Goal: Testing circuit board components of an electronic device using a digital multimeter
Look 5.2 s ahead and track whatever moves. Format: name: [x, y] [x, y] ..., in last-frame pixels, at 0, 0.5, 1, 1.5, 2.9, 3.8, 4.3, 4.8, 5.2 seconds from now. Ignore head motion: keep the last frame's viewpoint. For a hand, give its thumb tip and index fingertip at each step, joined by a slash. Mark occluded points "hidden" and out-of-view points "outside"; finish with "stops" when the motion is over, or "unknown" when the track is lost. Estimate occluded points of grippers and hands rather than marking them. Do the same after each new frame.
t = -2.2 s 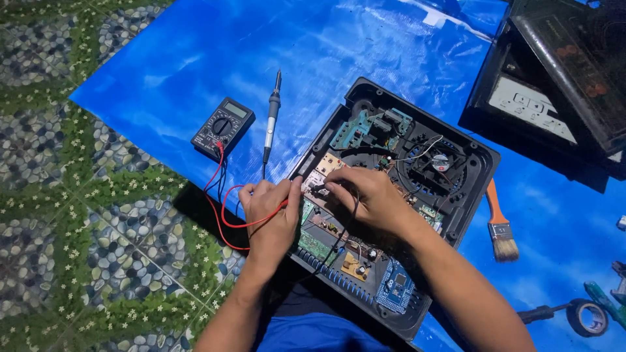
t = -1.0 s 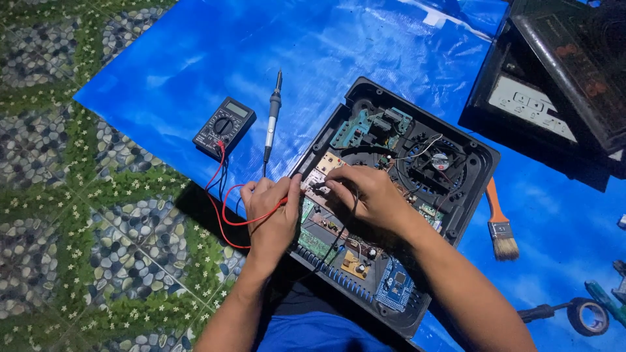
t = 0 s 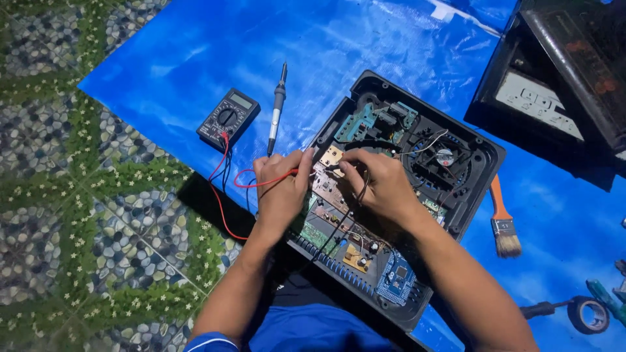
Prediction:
red multimeter probe: [300, 170] [303, 167] [302, 168] [300, 170] [299, 171] [298, 173] [289, 188] [292, 188] [296, 188]
black multimeter probe: [341, 166] [340, 168] [342, 166] [341, 167] [340, 169] [340, 170] [338, 174] stops
left hand: [315, 152]/[302, 177] [317, 150]/[306, 174] [317, 156]/[308, 168] [311, 155]/[302, 174] [310, 156]/[301, 175] [309, 157]/[299, 177] [300, 171]/[290, 189] [305, 172]/[295, 189] [308, 173]/[297, 191]
right hand: [345, 167]/[342, 160] [345, 167]/[342, 161] [345, 166]/[342, 159] [344, 167]/[341, 160] [343, 169]/[341, 163] [343, 170]/[340, 164] [342, 172]/[339, 167] [340, 176]/[337, 172] [339, 176]/[336, 172]

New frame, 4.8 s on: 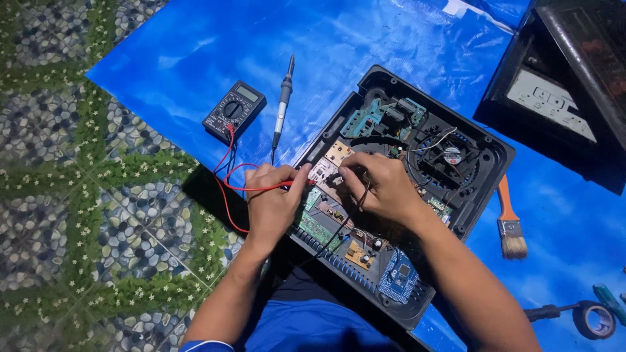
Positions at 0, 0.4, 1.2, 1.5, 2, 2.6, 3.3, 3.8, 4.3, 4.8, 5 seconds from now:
red multimeter probe: [296, 183] [300, 183] [305, 184] [306, 185] [306, 185] [306, 183] [312, 174] stops
black multimeter probe: [342, 174] [342, 174] [344, 175] [346, 175] [345, 178] [351, 171] [352, 166] [352, 165] [352, 167] [353, 167] [357, 169]
left hand: [310, 168]/[300, 184] [313, 168]/[302, 186] [316, 169]/[306, 186] [319, 169]/[310, 185] [321, 170]/[312, 185] [317, 167]/[309, 186] [325, 158]/[317, 174] stops
right hand: [346, 172]/[343, 168] [345, 172]/[342, 168] [347, 172]/[346, 168] [349, 171]/[348, 167] [346, 173]/[346, 170] [351, 164]/[351, 164] [353, 160]/[354, 160] stops

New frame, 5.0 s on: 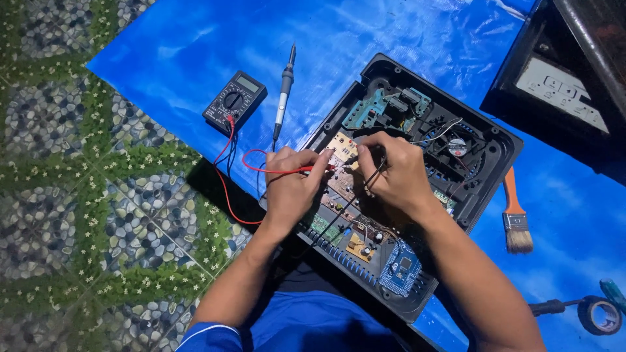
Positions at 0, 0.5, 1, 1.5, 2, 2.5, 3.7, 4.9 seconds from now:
left hand: [330, 152]/[322, 169] [332, 153]/[323, 168] [336, 155]/[327, 167] [338, 160]/[328, 169] [336, 160]/[326, 171] [337, 156]/[329, 167] [335, 161]/[327, 177] [333, 165]/[327, 176]

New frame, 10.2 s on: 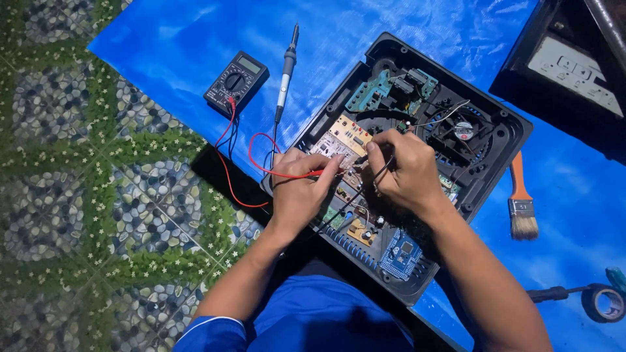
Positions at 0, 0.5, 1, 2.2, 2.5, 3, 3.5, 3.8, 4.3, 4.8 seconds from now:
black multimeter probe: [369, 157] [367, 158] [367, 159] [374, 172] [375, 171] [375, 172] stops
right hand: [371, 144]/[372, 146] [369, 145]/[371, 147] [368, 146]/[370, 148] [378, 164]/[376, 163] [381, 164]/[380, 163] [381, 164]/[380, 164] [379, 165]/[378, 166] stops

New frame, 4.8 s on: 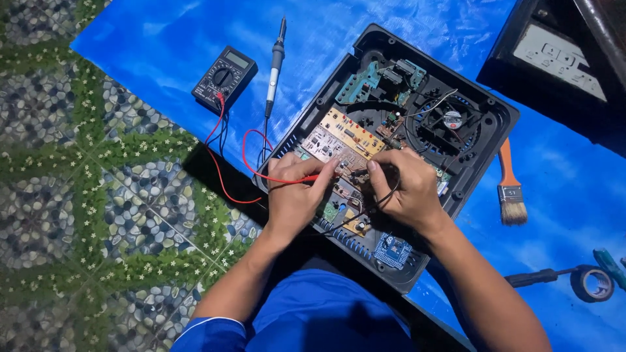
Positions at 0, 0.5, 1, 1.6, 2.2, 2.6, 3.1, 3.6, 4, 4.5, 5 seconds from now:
red multimeter probe: [322, 177] [322, 176] [321, 176] [317, 141] [319, 143] [326, 147] stops
black multimeter probe: [369, 171] [367, 173] [367, 173] [364, 135] [365, 137] [365, 140] [367, 140] stops
left hand: [336, 163]/[328, 175] [337, 162]/[329, 176] [336, 162]/[330, 175] [328, 126]/[322, 143] [332, 129]/[324, 143] [341, 135]/[332, 147] [340, 133]/[331, 147] [340, 134]/[331, 149] [341, 135]/[332, 147] stops
right hand: [370, 162]/[370, 163] [367, 166]/[368, 166] [368, 164]/[368, 165] [369, 128]/[367, 128] [373, 129]/[371, 133] [370, 129]/[368, 133] [371, 129]/[369, 133] [372, 130]/[370, 134] stops

